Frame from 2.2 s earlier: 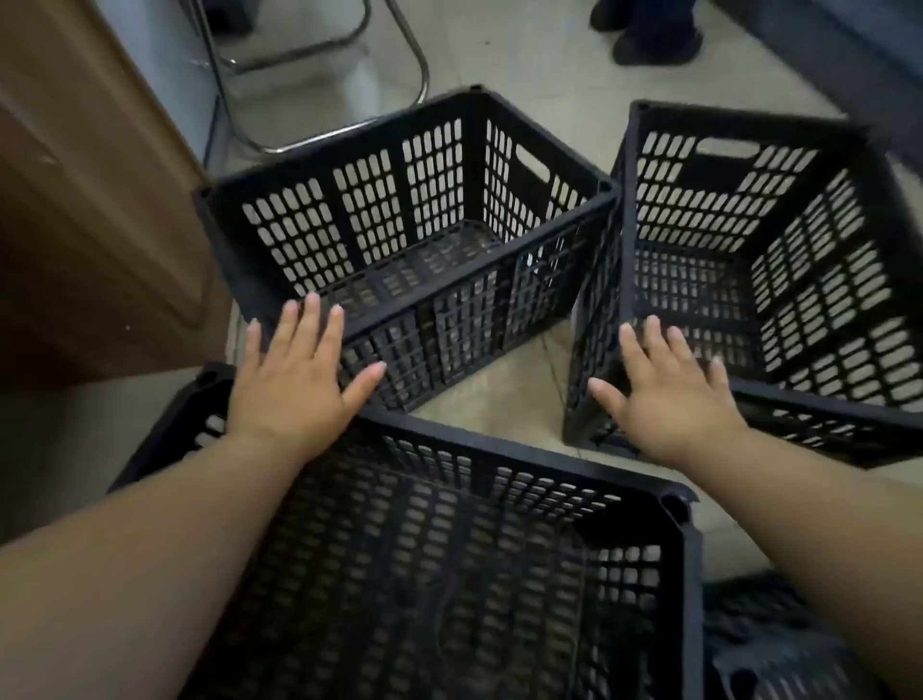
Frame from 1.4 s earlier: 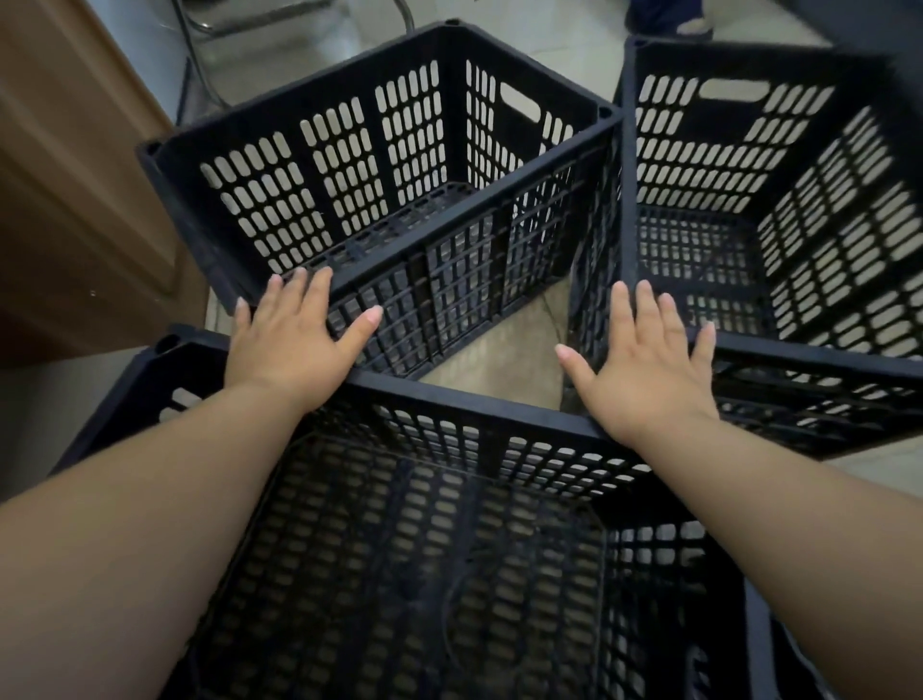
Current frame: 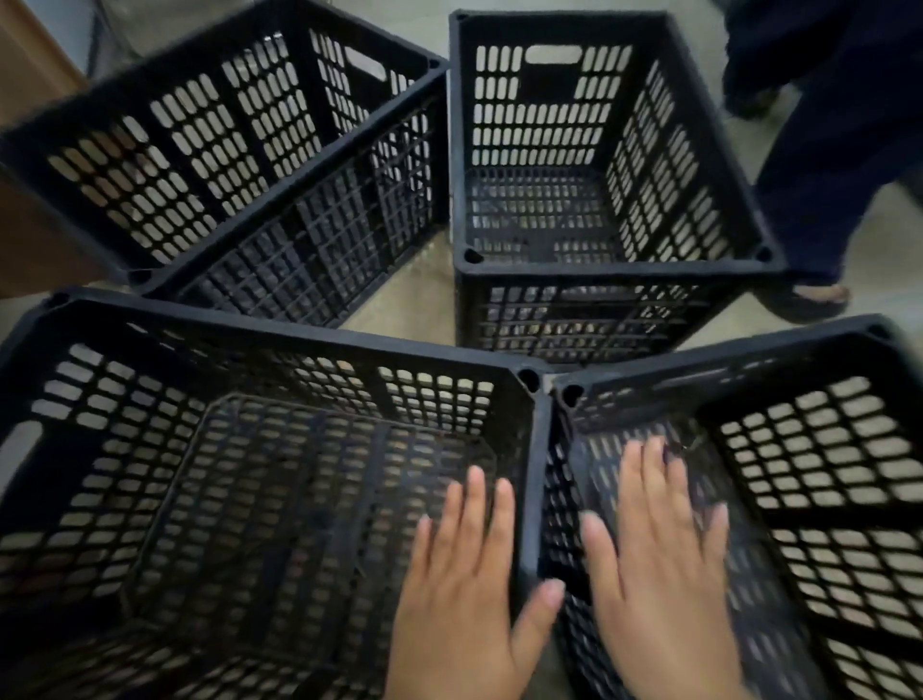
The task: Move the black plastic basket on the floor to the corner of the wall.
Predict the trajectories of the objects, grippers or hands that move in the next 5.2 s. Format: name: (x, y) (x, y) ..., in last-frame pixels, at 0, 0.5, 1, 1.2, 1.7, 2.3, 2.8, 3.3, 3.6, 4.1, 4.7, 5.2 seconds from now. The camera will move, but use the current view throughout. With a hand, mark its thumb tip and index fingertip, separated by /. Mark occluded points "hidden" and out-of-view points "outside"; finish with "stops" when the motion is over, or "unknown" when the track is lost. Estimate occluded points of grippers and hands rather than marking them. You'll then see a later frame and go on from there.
black plastic basket: (274, 505) (274, 505) (274, 505) (274, 505) (274, 505) (274, 505) (274, 505) (274, 505) (274, 505) (274, 505) (274, 505) (314, 687)
left hand: (539, 558)/(491, 488) (560, 572)/(517, 488) (559, 574)/(521, 488) (554, 568)/(514, 487) (523, 621)/(480, 551) outside/(233, 662) outside/(247, 642) outside outside outside outside outside
right hand: (593, 507)/(630, 436) (612, 552)/(643, 484) (570, 424)/(613, 374) (569, 420)/(614, 370) (561, 424)/(611, 370) (421, 592)/(466, 513) (455, 590)/(478, 511) (465, 690)/(464, 582) outside/(449, 644) outside outside outside/(464, 615)

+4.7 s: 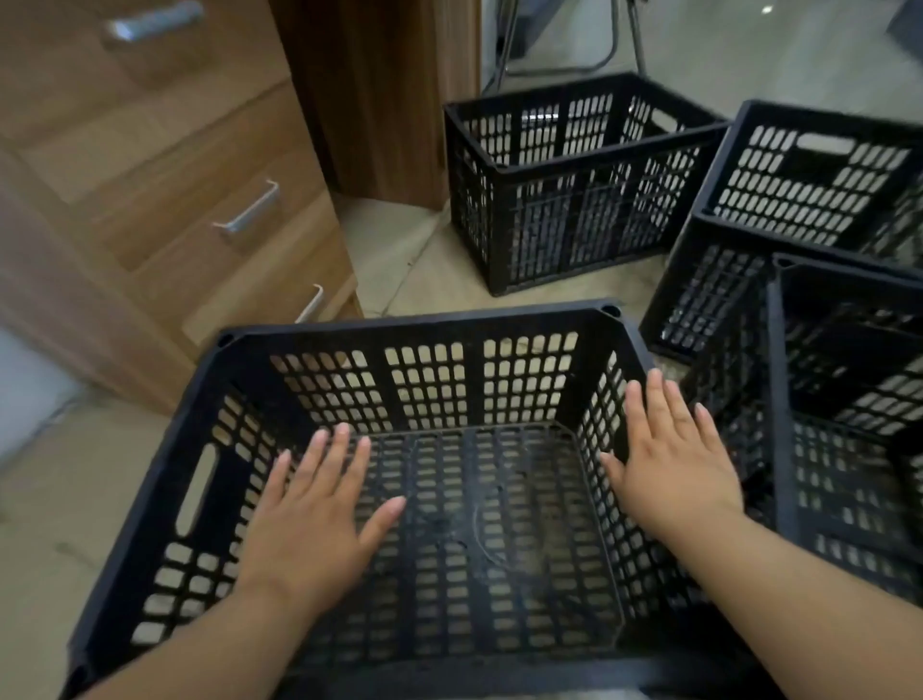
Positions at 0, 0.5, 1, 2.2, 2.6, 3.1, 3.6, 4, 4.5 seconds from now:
black plastic basket: (433, 512) (400, 482) (396, 514) outside hidden hidden hidden hidden outside
left hand: (393, 504)/(369, 420) (253, 429)/(218, 366) (185, 456)/(190, 393) unknown
right hand: (601, 431)/(640, 367) (588, 413)/(623, 359) (623, 409)/(615, 354) outside unknown

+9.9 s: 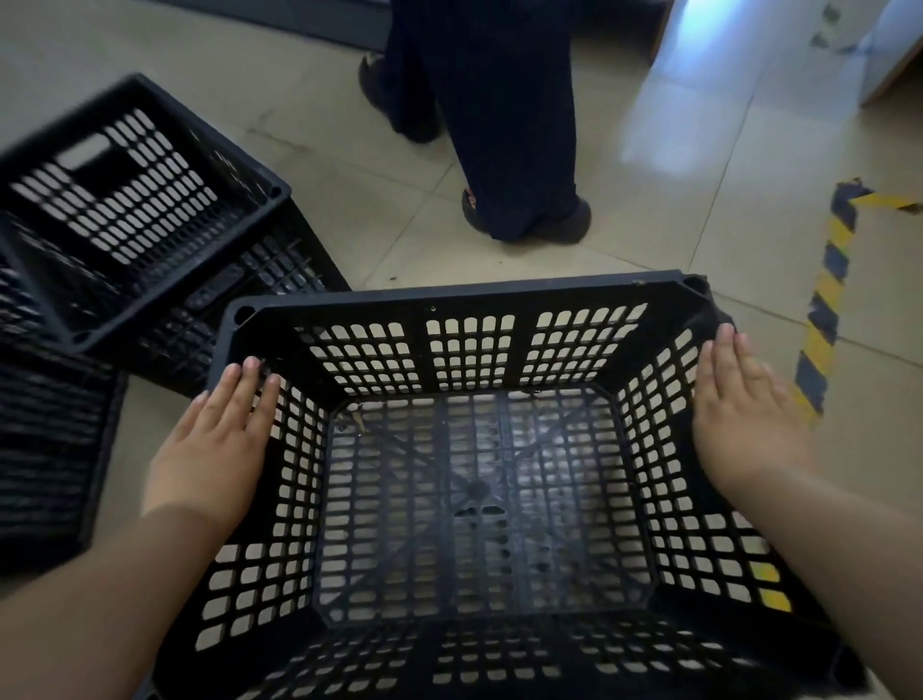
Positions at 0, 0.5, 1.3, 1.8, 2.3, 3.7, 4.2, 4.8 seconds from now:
black plastic basket: (476, 491) (457, 576) hidden hidden hidden hidden hidden hidden
left hand: (243, 435)/(257, 359) outside unknown
right hand: (713, 408)/(718, 331) (734, 306)/(663, 212) outside unknown

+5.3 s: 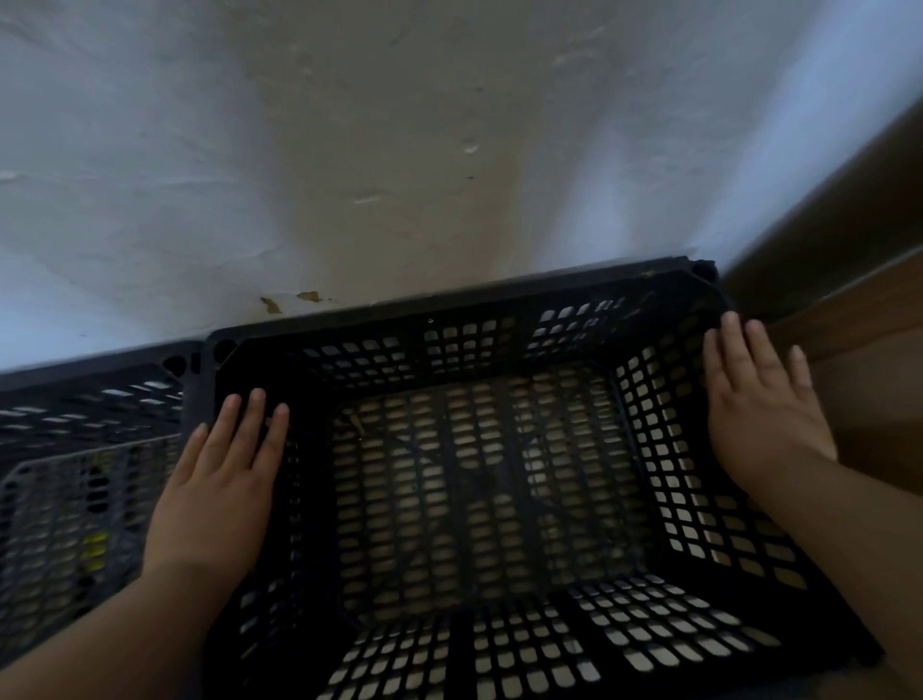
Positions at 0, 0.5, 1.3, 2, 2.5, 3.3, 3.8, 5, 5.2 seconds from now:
black plastic basket: (483, 483) (478, 437) stops
left hand: (234, 505)/(268, 412) (313, 507)/(291, 382) unknown
right hand: (723, 394)/(717, 323) (706, 459)/(754, 318) unknown

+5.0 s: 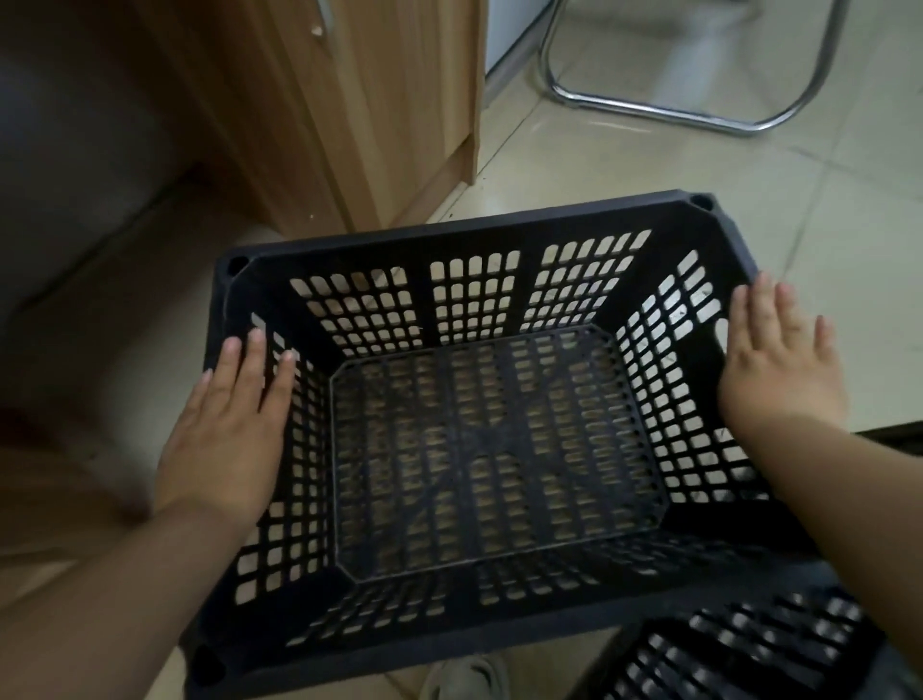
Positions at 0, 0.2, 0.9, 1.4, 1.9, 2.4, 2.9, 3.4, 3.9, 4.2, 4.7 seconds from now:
black plastic basket: (490, 440) (467, 530) outside outside outside hidden hidden hidden hidden hidden hidden
left hand: (252, 421)/(282, 333) (204, 514)/(227, 412) outside outside outside unknown
right hand: (751, 351)/(748, 281) (733, 410)/(729, 330) (637, 660)/(629, 569) outside outside unknown

